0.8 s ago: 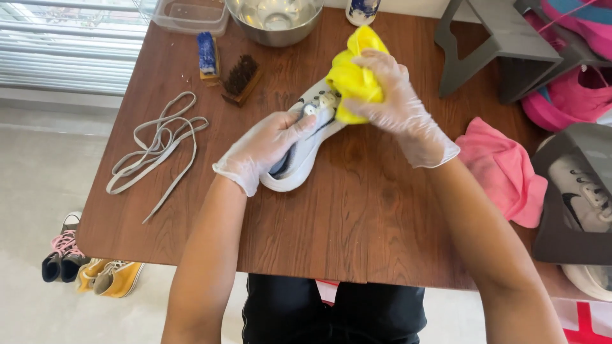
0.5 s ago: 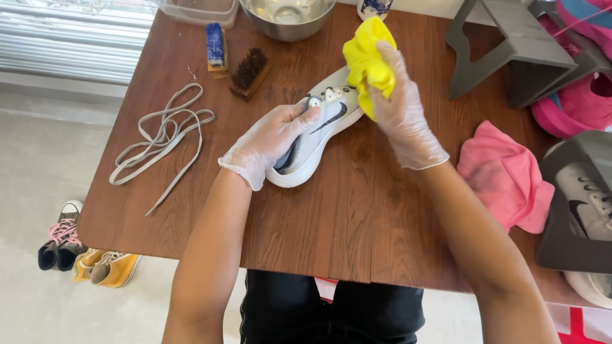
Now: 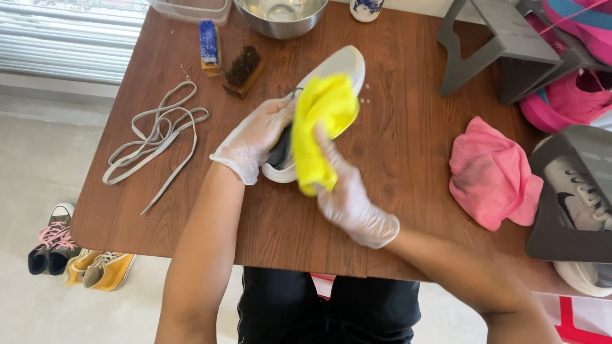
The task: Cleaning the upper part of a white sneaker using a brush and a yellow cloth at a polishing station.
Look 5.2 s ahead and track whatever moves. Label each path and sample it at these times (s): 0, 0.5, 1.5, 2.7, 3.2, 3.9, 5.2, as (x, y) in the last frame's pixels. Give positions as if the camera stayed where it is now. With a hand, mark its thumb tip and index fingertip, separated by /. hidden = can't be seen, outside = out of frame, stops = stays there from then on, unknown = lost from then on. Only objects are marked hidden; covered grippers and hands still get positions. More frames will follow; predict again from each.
white sneaker: (314, 107) (309, 110) (324, 130) (317, 146) (309, 151) (327, 139) (322, 133)
yellow cloth: (322, 129) (377, 125) (404, 165) (381, 123) (360, 122) (290, 141) (407, 124)
left hand: (315, 101)/(320, 126) (310, 92)/(319, 122) (347, 164)/(338, 159) (334, 197)/(331, 181) (333, 178)/(329, 160) (331, 185)/(329, 173) (334, 179)/(310, 173)
right hand: (321, 132)/(301, 127) (408, 87)/(389, 82) (435, 123)/(423, 127) (372, 97)/(378, 102) (386, 83)/(363, 94) (266, 185)/(252, 163) (416, 102)/(403, 114)

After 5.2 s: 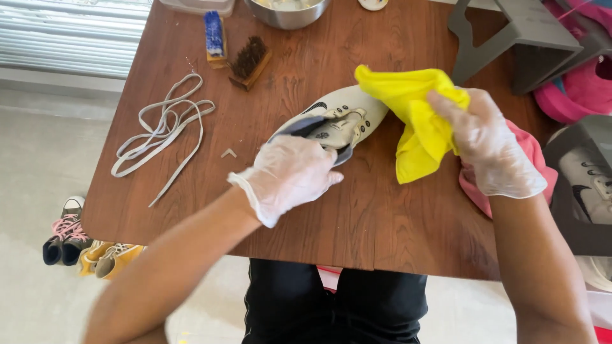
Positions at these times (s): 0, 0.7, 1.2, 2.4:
white sneaker: (330, 124) (345, 122) (344, 114) (344, 150)
yellow cloth: (418, 115) (469, 119) (377, 173) (423, 27)
left hand: (342, 171)/(318, 166) (379, 151)/(352, 159) (372, 154)/(375, 157) (306, 190)/(308, 192)
right hand: (428, 91)/(414, 105) (481, 136)/(481, 129) (360, 228)/(369, 204) (408, 93)/(409, 69)

